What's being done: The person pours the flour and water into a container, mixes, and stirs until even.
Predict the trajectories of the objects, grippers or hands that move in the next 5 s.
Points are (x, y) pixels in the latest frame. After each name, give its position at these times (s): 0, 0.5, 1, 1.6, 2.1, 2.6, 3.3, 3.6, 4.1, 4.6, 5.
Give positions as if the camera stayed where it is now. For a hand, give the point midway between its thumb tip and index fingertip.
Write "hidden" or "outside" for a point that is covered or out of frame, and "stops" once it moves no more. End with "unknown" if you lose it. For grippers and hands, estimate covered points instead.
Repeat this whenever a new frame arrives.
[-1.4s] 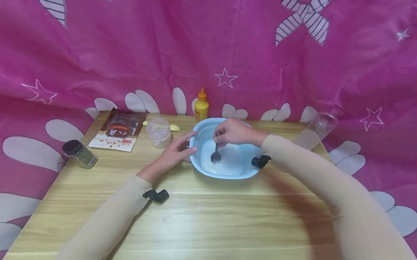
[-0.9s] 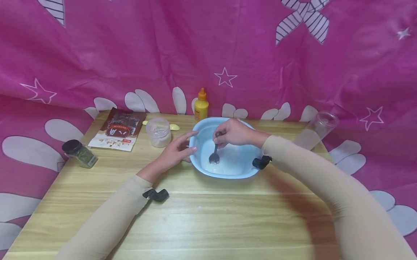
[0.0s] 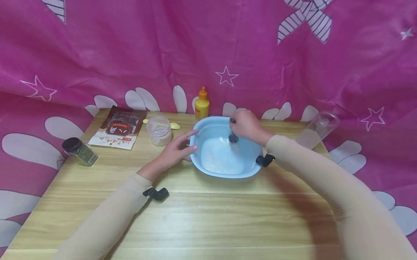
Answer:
metal spoon: (233, 133) (215, 136) (217, 134) (233, 147) (232, 135) (235, 144) (224, 148) (231, 136) (230, 148) (217, 143) (215, 138)
right hand: (226, 125) (211, 132) (212, 134) (224, 142) (225, 133) (227, 140) (221, 139) (226, 130) (223, 142) (214, 136) (213, 133)

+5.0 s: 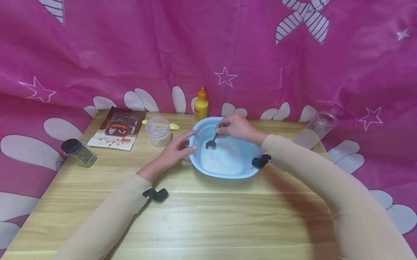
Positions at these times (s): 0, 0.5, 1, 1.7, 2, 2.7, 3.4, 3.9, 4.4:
metal spoon: (214, 138) (222, 151) (215, 138) (224, 154) (209, 149) (230, 138) (233, 141) (225, 149) (232, 146)
right hand: (212, 133) (217, 143) (213, 132) (216, 146) (206, 140) (221, 135) (226, 141) (219, 144) (225, 138)

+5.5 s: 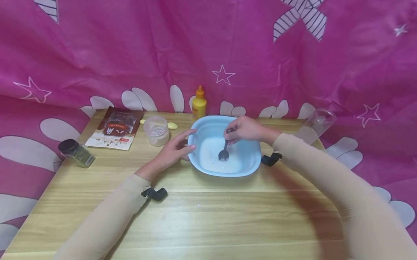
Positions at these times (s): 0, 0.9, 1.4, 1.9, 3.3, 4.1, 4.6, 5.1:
metal spoon: (225, 147) (224, 157) (215, 137) (227, 157) (217, 155) (215, 154) (223, 137) (228, 152)
right hand: (222, 136) (218, 147) (213, 131) (217, 146) (211, 143) (212, 142) (220, 129) (220, 143)

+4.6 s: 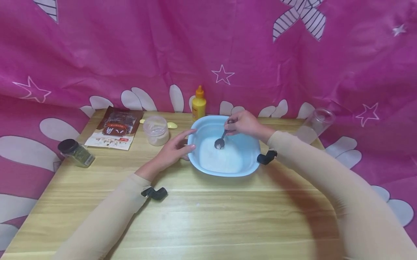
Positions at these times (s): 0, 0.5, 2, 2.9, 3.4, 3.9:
metal spoon: (223, 136) (227, 152) (223, 158) (224, 153) (221, 150) (219, 149)
right hand: (220, 128) (220, 142) (214, 147) (218, 140) (217, 138) (215, 137)

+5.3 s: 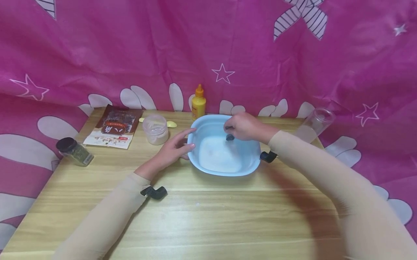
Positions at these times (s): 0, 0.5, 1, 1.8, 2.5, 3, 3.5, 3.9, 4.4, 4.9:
metal spoon: (230, 134) (222, 150) (227, 154) (228, 139) (233, 137) (233, 134) (231, 141) (219, 144) (214, 130) (215, 155)
right hand: (221, 133) (216, 142) (219, 142) (222, 131) (225, 130) (226, 127) (224, 134) (215, 135) (210, 125) (210, 147)

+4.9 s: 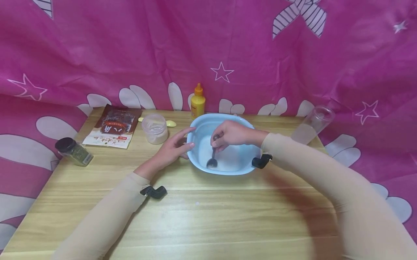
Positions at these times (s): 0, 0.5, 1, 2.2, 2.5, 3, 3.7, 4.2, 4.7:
metal spoon: (214, 155) (235, 142) (221, 130) (218, 150) (223, 132) (212, 145) (218, 136) (234, 139) (217, 148)
right hand: (209, 146) (226, 134) (214, 125) (212, 140) (218, 124) (211, 136) (214, 131) (225, 130) (213, 138)

